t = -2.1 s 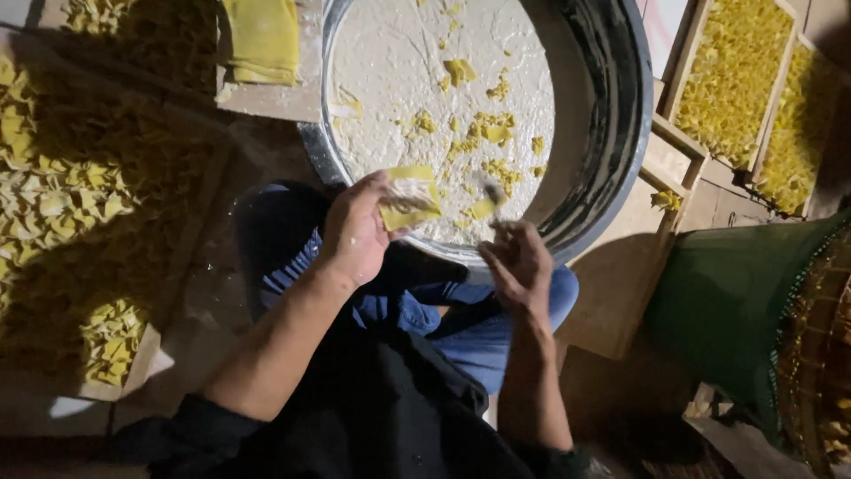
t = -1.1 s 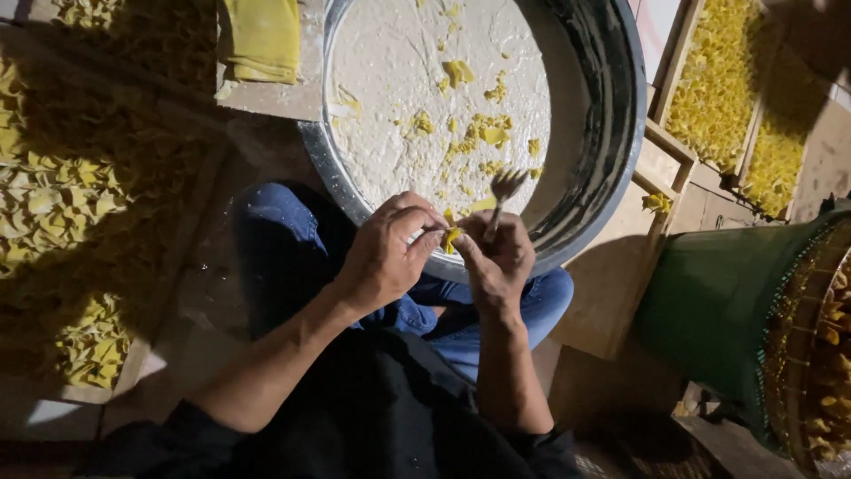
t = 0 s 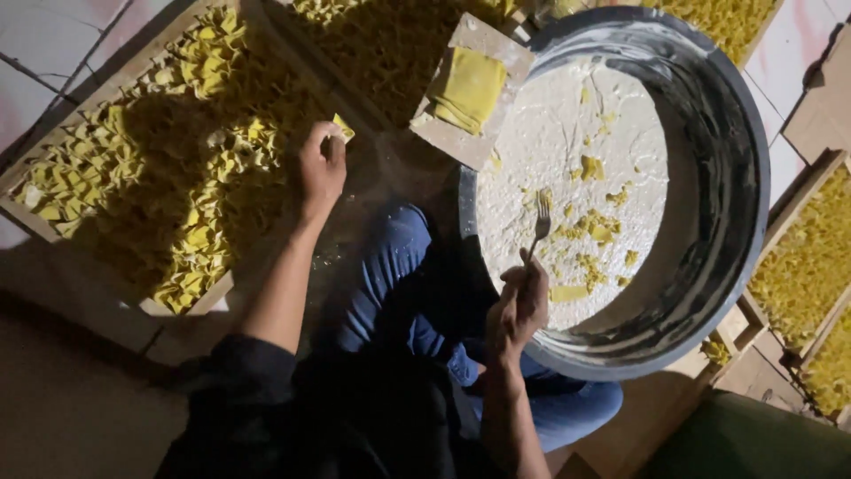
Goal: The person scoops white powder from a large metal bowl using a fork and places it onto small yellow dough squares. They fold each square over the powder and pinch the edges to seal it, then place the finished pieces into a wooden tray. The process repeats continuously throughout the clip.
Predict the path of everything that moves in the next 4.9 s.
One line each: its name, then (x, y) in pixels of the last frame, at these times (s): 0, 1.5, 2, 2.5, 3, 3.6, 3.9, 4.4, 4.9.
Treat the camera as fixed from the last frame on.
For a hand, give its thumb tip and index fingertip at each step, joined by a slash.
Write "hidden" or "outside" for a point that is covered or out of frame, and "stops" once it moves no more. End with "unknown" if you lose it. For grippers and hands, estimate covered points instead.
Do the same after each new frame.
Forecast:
metal fork: (536, 239) (538, 243) (546, 232) (528, 103) (569, 228) (529, 298) (532, 301) (546, 279) (577, 298)
yellow dough square: (471, 85) (471, 85) (482, 94) (466, 78) (493, 167) (523, 229) (508, 219) (537, 238) (553, 243)
left hand: (333, 137)/(336, 135) (467, 105)/(475, 104) (462, 116)/(452, 122) (440, 55)/(442, 47) (488, 147)/(479, 153) (517, 207)/(505, 211) (497, 193)/(494, 198) (510, 206)/(516, 208) (546, 219)/(548, 231)
right hand: (525, 272)/(529, 252) (523, 275)/(526, 258) (533, 258)/(523, 245) (507, 129)/(499, 124) (568, 265)/(569, 239) (544, 314)/(531, 312) (550, 322)/(536, 308) (547, 316)/(558, 299) (585, 327)/(579, 309)

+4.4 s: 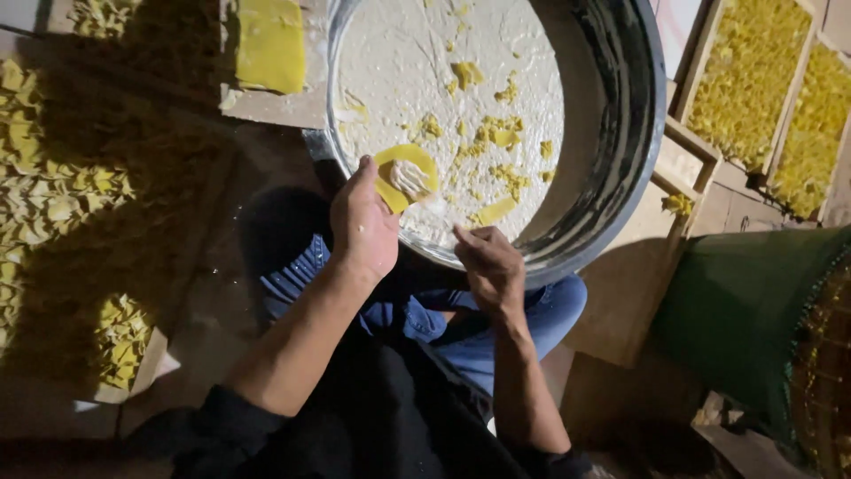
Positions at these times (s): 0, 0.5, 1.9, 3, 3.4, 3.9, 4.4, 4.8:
metal fork: (440, 213) (470, 221) (486, 212) (487, 212) (471, 192) (453, 214) (431, 223) (430, 224)
yellow dough square: (404, 177) (402, 179) (404, 196) (434, 233) (422, 230) (427, 236) (417, 235) (415, 237)
left hand: (364, 156)/(384, 153) (389, 156)/(410, 165) (382, 162)/(397, 175) (426, 238)/(425, 237) (416, 236)/(413, 228) (417, 240)/(421, 234) (409, 239)/(411, 235) (411, 243)/(413, 240)
right hand: (457, 249)/(457, 229) (486, 246)/(476, 231) (475, 243)/(486, 229) (440, 235)/(460, 221) (439, 234)/(458, 202) (426, 246)/(442, 252) (430, 260)/(425, 243) (422, 243)/(431, 247)

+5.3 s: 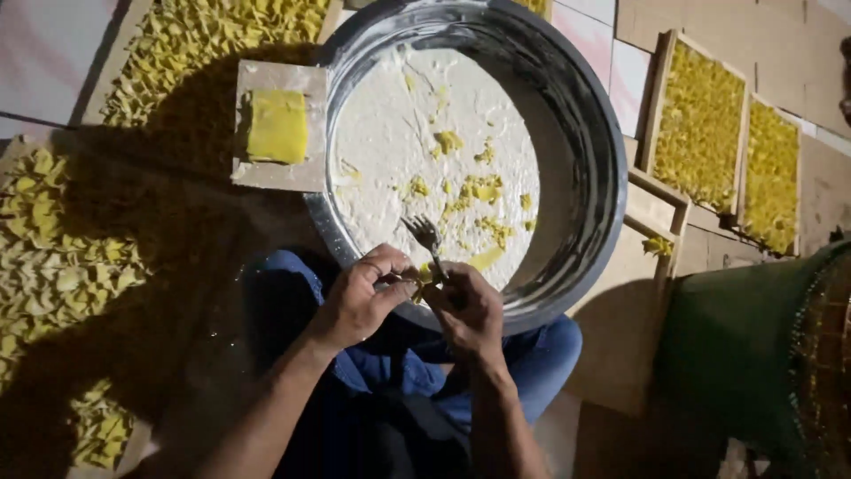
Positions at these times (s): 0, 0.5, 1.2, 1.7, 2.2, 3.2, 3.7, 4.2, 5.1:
metal fork: (433, 253) (435, 260) (439, 245) (445, 245) (453, 252) (449, 248) (453, 247) (454, 249) (473, 267)
yellow dough square: (424, 274) (426, 278) (422, 283) (426, 291) (314, 241) (215, 223) (208, 221) (270, 238) (421, 280)
left hand: (416, 283)/(407, 278) (421, 284)/(412, 275) (415, 285)/(417, 263) (420, 289)/(435, 284) (306, 251)/(301, 247) (213, 235)/(204, 232) (206, 231)/(200, 228) (210, 241)/(211, 235) (417, 289)/(427, 279)
right hand: (419, 289)/(428, 272) (414, 283)/(420, 267) (422, 288)/(436, 258) (426, 288)/(449, 251) (448, 286)/(455, 265) (455, 283)/(453, 269) (457, 282)/(456, 269) (459, 284)/(459, 271) (445, 292)/(459, 287)

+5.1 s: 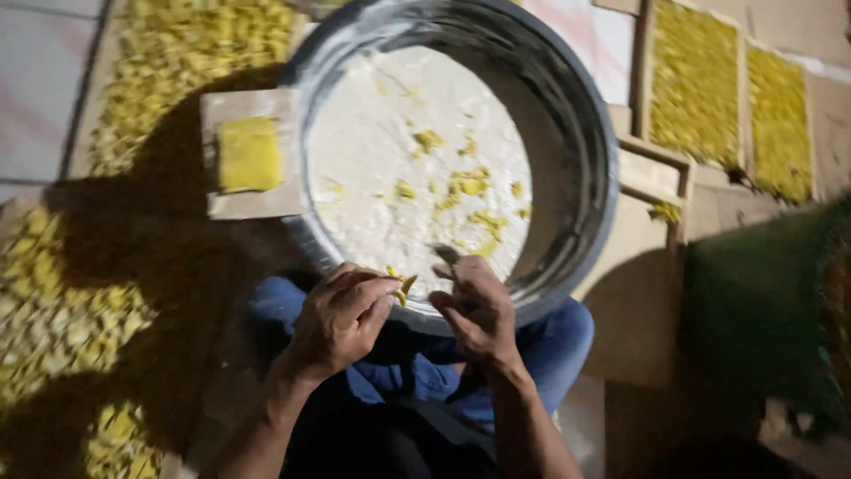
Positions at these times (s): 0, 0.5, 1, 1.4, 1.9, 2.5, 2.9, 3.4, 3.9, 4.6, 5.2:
metal fork: (453, 263) (452, 275) (617, 280) (666, 244) (659, 189) (665, 192) (669, 208) (486, 241) (469, 241) (452, 245) (438, 267)
yellow dough square: (400, 285) (503, 289) (580, 293) (642, 253) (650, 204) stops
yellow dough square: (249, 154) (249, 154) (249, 154) (249, 154) (249, 154) (249, 154) (249, 154) (249, 154) (246, 145) (221, 154) (351, 219)
left hand: (398, 294)/(405, 283) (446, 295)/(436, 283) (544, 291)/(556, 274) (594, 258)/(602, 244) (601, 247)/(606, 240) (608, 246)/(607, 245) (589, 245)/(587, 244) (264, 182)/(247, 150) (241, 163)/(246, 181) (222, 153)/(212, 153) (343, 210)/(354, 212)
right hand: (428, 293)/(442, 286) (453, 298)/(453, 286) (588, 304)/(592, 317) (642, 260)/(647, 257) (650, 209)/(649, 219) (648, 203)/(654, 205) (645, 225)/(645, 222) (488, 271)/(477, 264) (474, 272)/(467, 261) (468, 269)/(460, 252) (457, 276)/(448, 278)

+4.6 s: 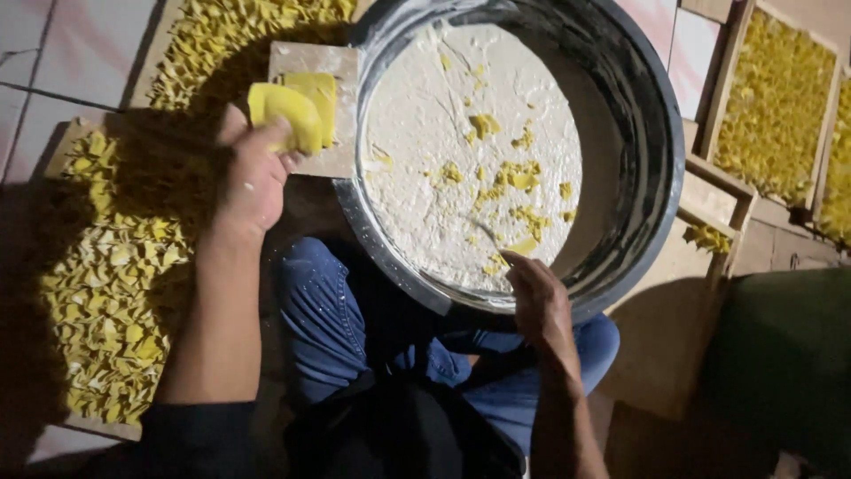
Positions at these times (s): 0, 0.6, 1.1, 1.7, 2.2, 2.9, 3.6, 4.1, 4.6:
metal fork: (495, 245) (474, 264) (467, 281) (467, 252) (461, 269) (492, 260) (517, 262) (550, 270) (527, 286)
yellow dough square: (286, 116) (405, 204) (394, 211) (443, 226) (443, 226) (441, 244) (475, 260) (508, 274) (526, 306)
left hand: (286, 114)/(277, 113) (397, 193)/(406, 196) (383, 190)/(389, 202) (409, 204)/(430, 204) (421, 220)/(434, 229) (431, 216)/(438, 229) (467, 231)/(475, 239) (485, 307)/(485, 255) (514, 296)/(505, 293)
right hand: (506, 272)/(501, 254) (492, 276)/(482, 277) (486, 287)/(474, 281) (478, 290)/(482, 268) (483, 297)/(471, 278) (526, 283)/(517, 275) (490, 291)/(508, 289) (506, 293)/(524, 273) (512, 303)/(524, 319)

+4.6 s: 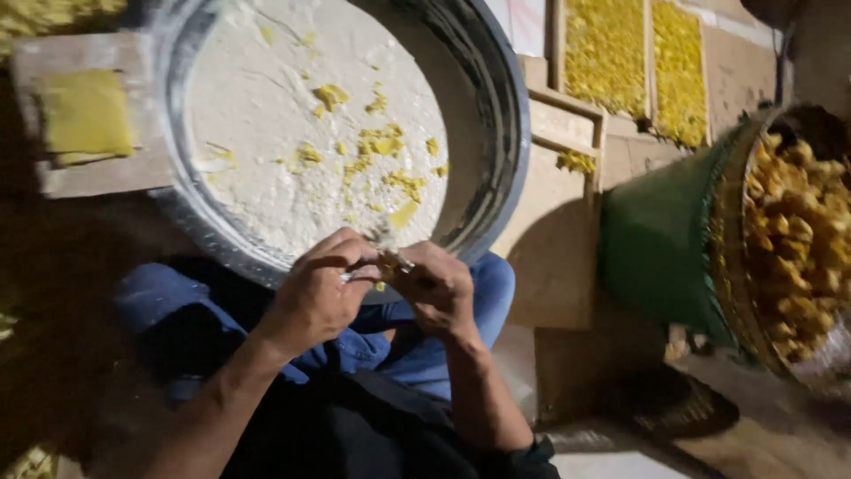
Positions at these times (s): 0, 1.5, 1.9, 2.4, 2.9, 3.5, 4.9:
metal fork: (392, 250) (564, 142) (575, 160) (529, 186) (375, 193) (379, 195) (358, 221)
yellow dough square: (387, 270) (563, 155) stops
yellow dough square: (86, 113) (86, 113) (86, 113) (86, 113) (86, 102) (61, 106) (307, 189)
left hand: (384, 263)/(374, 263) (515, 212)/(519, 215) (514, 218)/(514, 220) (488, 227)/(498, 214) (126, 148)/(108, 132) outside/(37, 85) (266, 187)/(295, 183)
right hand: (381, 271)/(398, 283) (555, 161)/(553, 165) (561, 176)/(574, 167) (520, 209)/(514, 211) (382, 228)/(374, 216) (401, 221)/(389, 204) (385, 256)/(379, 235)

